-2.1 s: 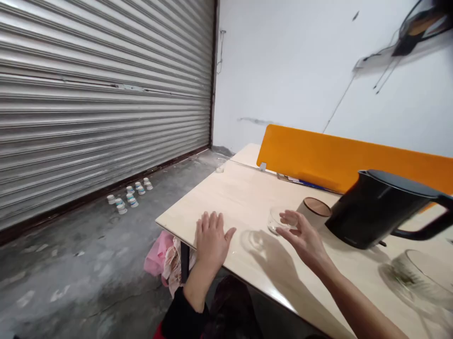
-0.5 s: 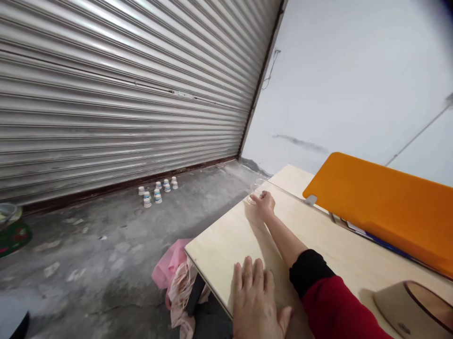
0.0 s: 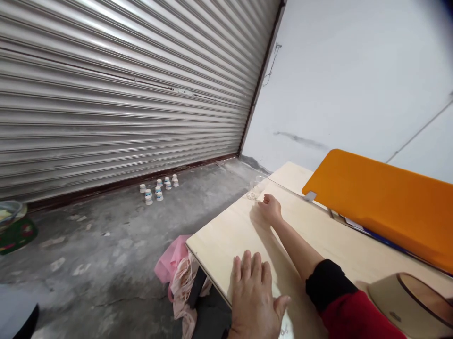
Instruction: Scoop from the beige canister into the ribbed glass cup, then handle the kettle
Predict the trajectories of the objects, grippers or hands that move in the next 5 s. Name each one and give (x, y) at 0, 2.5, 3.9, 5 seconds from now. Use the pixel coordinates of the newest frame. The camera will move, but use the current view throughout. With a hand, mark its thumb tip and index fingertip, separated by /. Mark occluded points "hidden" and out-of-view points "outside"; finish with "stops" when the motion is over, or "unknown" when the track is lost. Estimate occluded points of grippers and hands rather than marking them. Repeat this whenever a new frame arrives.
round wooden lid: (427, 298) (427, 298) (427, 298) (407, 291)
left hand: (290, 297)/(267, 263) (266, 296)/(253, 267) (265, 292)/(253, 264) (267, 290)/(256, 264)

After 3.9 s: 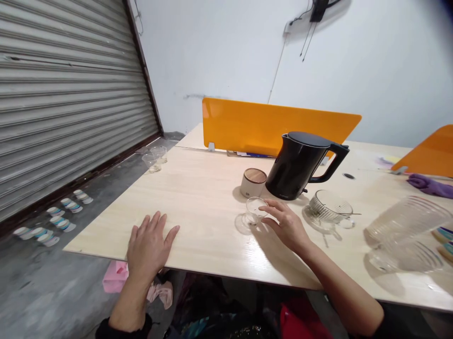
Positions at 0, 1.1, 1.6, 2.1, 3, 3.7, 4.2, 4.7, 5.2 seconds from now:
beige canister: (253, 185) (250, 183) (279, 197) (236, 246) (247, 239) (256, 242) stops
round wooden lid: (256, 175) (253, 173) (294, 187) (243, 236) (277, 225) (307, 241) stops
long gold spoon: (343, 213) (343, 213) (343, 213) (343, 213) (343, 213) (343, 213) (348, 207) (313, 226) (274, 246)
left hand: (173, 227)/(164, 216) (173, 226)/(165, 215) (177, 227)/(166, 209) (250, 273)/(236, 216) (258, 263)/(242, 221) (266, 264)/(246, 222) (271, 267)/(249, 221) stops
right hand: (264, 216)/(259, 209) (245, 180)/(249, 169) (279, 194)/(283, 165) (236, 249)/(236, 217) (265, 228)/(268, 201) (341, 225)/(357, 219) (372, 211)/(363, 210) unknown

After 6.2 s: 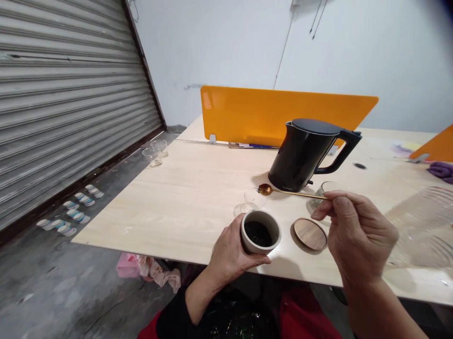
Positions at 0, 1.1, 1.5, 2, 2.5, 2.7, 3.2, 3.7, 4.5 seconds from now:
beige canister: (259, 234) (258, 235) (257, 235) (258, 236) (264, 242) (267, 244) (260, 249) (265, 242) (244, 175)
round wooden lid: (310, 234) (310, 234) (310, 234) (310, 234) (304, 233) (308, 227) (263, 245) (277, 236) (245, 165)
long gold spoon: (292, 193) (322, 185) (355, 199) (352, 206) stops
left hand: (271, 262)/(249, 214) (269, 260)/(248, 215) (267, 258)/(247, 215) (269, 261)/(248, 217) (274, 271)/(253, 223) (278, 272)/(254, 223) (280, 260)/(259, 229) (276, 269)/(252, 218) (229, 223)/(224, 209)
right hand: (323, 200)/(313, 193) (356, 199)/(347, 193) (377, 201)/(366, 201) (365, 223)/(383, 213) (293, 234)/(297, 216) (298, 231)/(301, 208) (251, 260)/(250, 221) (266, 245)/(264, 211) (238, 173)/(238, 158)

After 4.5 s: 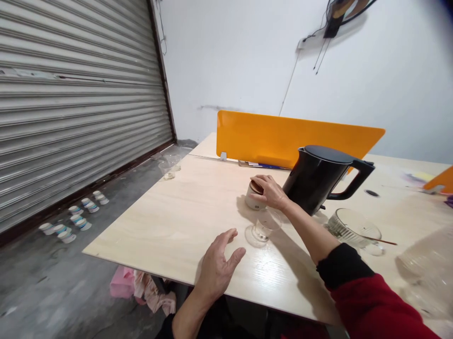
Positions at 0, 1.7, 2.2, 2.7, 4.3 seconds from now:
black electric kettle: (314, 179) (314, 179) (314, 179) (312, 186) (364, 292)
left hand: (243, 246)/(237, 230) (253, 262)/(247, 232) (246, 257)/(242, 233) (246, 257)/(242, 234) (362, 312)/(323, 254)
right hand: (250, 193)/(250, 178) (279, 225)/(282, 204) (374, 171)/(384, 170) (352, 171)/(356, 178) (375, 220)/(400, 221)

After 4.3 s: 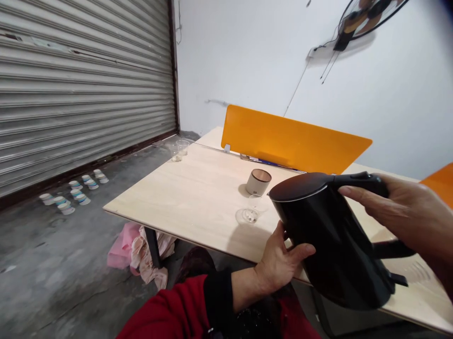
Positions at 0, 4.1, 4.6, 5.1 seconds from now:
black electric kettle: (327, 240) (318, 211) (305, 177) (297, 171)
left hand: (323, 246)/(303, 220) (308, 243)/(288, 209) (260, 241)/(258, 214) (233, 216)/(231, 201)

